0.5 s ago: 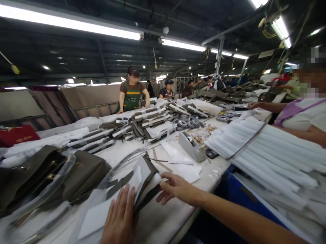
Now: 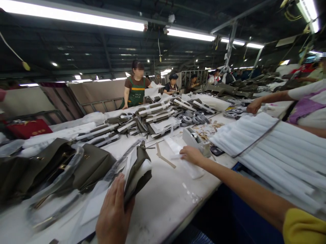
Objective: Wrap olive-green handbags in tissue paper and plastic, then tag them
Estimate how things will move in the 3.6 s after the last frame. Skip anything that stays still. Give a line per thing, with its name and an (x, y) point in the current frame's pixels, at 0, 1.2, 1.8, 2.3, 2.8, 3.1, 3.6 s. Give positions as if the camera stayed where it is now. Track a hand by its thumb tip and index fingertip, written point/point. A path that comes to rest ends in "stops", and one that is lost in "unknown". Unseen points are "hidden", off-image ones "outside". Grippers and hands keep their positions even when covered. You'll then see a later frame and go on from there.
olive handbag with tissue and foam pad: (118, 183) (117, 190) (121, 190) (132, 190) (127, 203) (128, 203) (130, 188)
translucent white tissue strip: (179, 155) (182, 199) (167, 213) (166, 209) (162, 210) (155, 176) (153, 174)
left hand: (131, 193)/(122, 177) (130, 193)/(124, 176) (134, 196)/(134, 178) (141, 198)/(151, 180) (152, 215)/(154, 195) (153, 215)/(155, 197) unknown
right hand: (181, 157)/(179, 155) (175, 193)/(171, 192) (154, 197)/(146, 191) (163, 214)/(154, 208) (162, 203)/(154, 196) (143, 168)/(140, 162) (139, 164)/(141, 162)

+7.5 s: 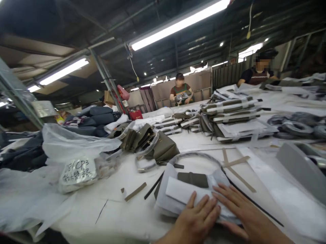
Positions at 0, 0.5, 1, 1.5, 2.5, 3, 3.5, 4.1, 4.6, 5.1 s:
translucent white tissue strip: (220, 186) (224, 198) (224, 197) (224, 193) (224, 208) (226, 203) (222, 197) (219, 196) (228, 200) (228, 199)
left hand: (213, 221)/(220, 207) (207, 220)/(223, 209) (206, 219)/(222, 207) (209, 220)/(224, 209) (209, 220)/(225, 210) (210, 222)/(226, 211) (210, 222)/(223, 212) (209, 219)/(224, 210) (206, 217)/(223, 209) (204, 216)/(223, 209)
right hand: (222, 214)/(212, 192) outside/(251, 231) outside (227, 213)/(217, 194) outside (242, 239)/(228, 232) (222, 202)/(224, 205) (224, 202)/(226, 203) (242, 192)/(240, 190) (316, 154)/(314, 156)

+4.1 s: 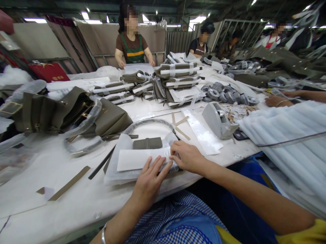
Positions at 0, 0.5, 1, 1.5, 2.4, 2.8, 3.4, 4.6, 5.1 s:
piece of clear tape: hidden hidden hidden (238, 114) (242, 138) (233, 142) (233, 150) (232, 131) (236, 129)
right hand: (172, 156)/(174, 156) (185, 145)/(184, 144) (223, 110)/(221, 111) (241, 107)/(239, 112) (245, 138)/(245, 139) (237, 142)/(236, 140) (235, 148)/(234, 149) (239, 126)/(234, 131) (238, 128)/(238, 132)

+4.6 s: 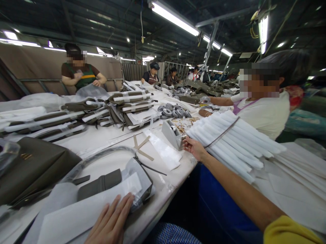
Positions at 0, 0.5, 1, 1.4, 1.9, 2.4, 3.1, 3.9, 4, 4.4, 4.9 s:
piece of clear tape: (182, 142) (184, 140) (189, 139) (194, 154) (181, 183) (130, 197) (128, 200) (130, 194) (129, 192) (132, 190) hidden
left hand: (116, 223)/(132, 199) (118, 222)/(132, 199) (118, 222)/(133, 199) (118, 222)/(132, 199) (118, 223)/(132, 197) (121, 220)/(131, 197) (127, 226)/(129, 200) (135, 210)/(127, 196) (135, 210)/(127, 196) (134, 209)/(127, 196) (134, 207)/(128, 194)
right hand: (185, 137)/(184, 142) (185, 139)/(186, 142) (191, 137)/(191, 139) (193, 150)/(192, 152) (188, 180)/(182, 183) (139, 213)/(142, 203) (135, 210)/(134, 199) (134, 190)/(137, 191) (133, 190)/(134, 187) (131, 189)/(131, 184) (125, 188)/(127, 173)

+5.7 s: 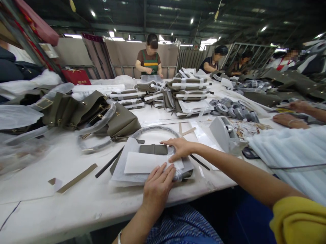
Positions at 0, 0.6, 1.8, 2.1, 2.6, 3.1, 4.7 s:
olive handbag with tissue and foam pad: (151, 159) (151, 160) (153, 143) (151, 140) (154, 143) (156, 138) (176, 163)
translucent white tissue strip: (177, 163) (177, 160) (170, 131) (163, 129) (166, 130) (166, 126) (206, 167)
translucent white tissue strip: hidden hidden (219, 148) (208, 141) (202, 184) (184, 198) (159, 152)
left hand: (174, 179)/(176, 169) (172, 180)/(176, 168) (144, 169)/(145, 155) (142, 163)/(136, 147) (143, 164)/(138, 149) (144, 162)/(139, 147) (171, 188)/(180, 179)
right hand: (170, 163)/(160, 143) (179, 187)/(172, 166) (183, 167)/(179, 154) (208, 150)/(204, 148) (201, 184)/(195, 180) (161, 184)/(152, 165) (151, 138)/(154, 141)

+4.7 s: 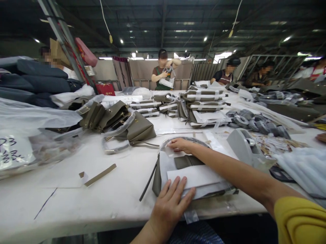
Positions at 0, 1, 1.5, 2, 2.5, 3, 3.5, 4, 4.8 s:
translucent white tissue strip: (224, 182) (217, 167) stops
translucent white tissue strip: (173, 159) (176, 176) (177, 174) (174, 173) (177, 181) (187, 211) (190, 218) (190, 215) (176, 177)
left hand: (186, 198)/(195, 190) (181, 195)/(184, 185) (180, 196)/(186, 183) (180, 196)/(186, 183) (179, 194)/(186, 182) (179, 194)/(186, 180) (178, 196)/(187, 183) (179, 196)/(188, 183) (178, 198)/(182, 192)
right hand: (166, 145)/(168, 148) (190, 184)/(181, 184) (186, 174)/(182, 172) (170, 164)/(170, 167) (202, 210)/(192, 202) (196, 230)/(190, 229) (196, 223)/(185, 217) (199, 221)/(189, 220) (184, 183)/(186, 181)

